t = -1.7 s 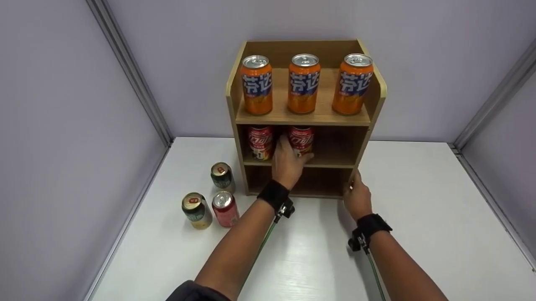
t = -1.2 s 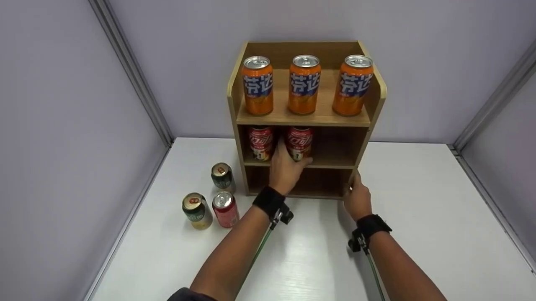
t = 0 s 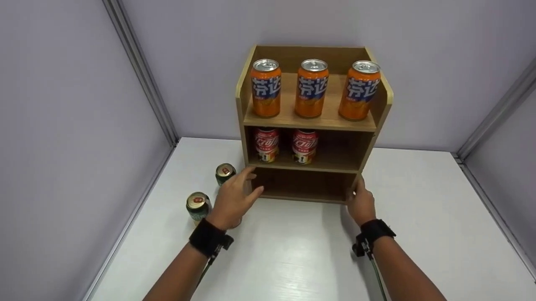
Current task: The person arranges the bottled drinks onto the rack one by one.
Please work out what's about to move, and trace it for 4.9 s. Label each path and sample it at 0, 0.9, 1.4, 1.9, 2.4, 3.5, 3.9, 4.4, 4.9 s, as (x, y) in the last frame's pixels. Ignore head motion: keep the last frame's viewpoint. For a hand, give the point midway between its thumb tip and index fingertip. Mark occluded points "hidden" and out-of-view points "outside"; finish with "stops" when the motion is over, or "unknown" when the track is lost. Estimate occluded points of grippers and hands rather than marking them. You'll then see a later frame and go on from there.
red cola can: (231, 210) (231, 210) (235, 210) (251, 191) (305, 170) (351, 146) stops
left hand: (260, 176) (237, 202) (238, 200) (255, 183) (307, 166) (350, 142) (351, 134) (344, 140) (343, 144)

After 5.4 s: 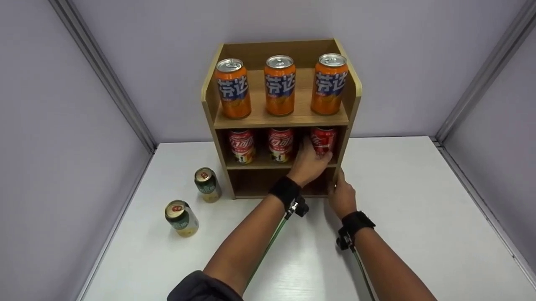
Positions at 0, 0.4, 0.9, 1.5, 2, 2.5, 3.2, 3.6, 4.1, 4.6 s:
left hand: (321, 140) (321, 141) (322, 141) (321, 144) (320, 144) (321, 145) (288, 163) (211, 182) (174, 208) (183, 212)

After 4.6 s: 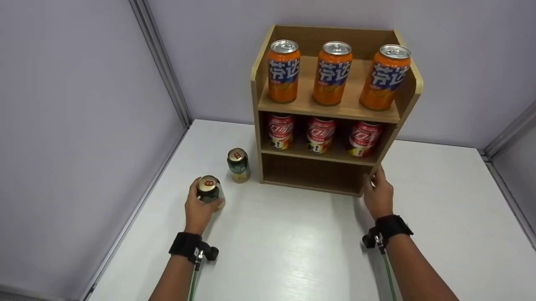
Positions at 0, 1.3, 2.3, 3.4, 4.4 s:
green and gold can: (211, 191) (299, 182) (342, 172) (344, 175) (343, 176)
left hand: (213, 188) (301, 179) (343, 168) (334, 170) (226, 157)

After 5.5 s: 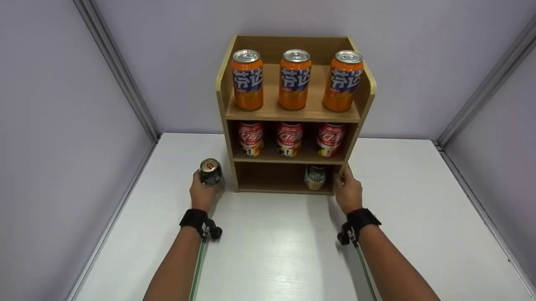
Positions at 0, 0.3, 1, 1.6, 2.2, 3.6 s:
green and gold can: (211, 174) (211, 176) (216, 186) (259, 184) (265, 176) (265, 173)
left hand: (214, 175) (214, 176) (221, 184) (263, 183) (266, 174) (265, 166)

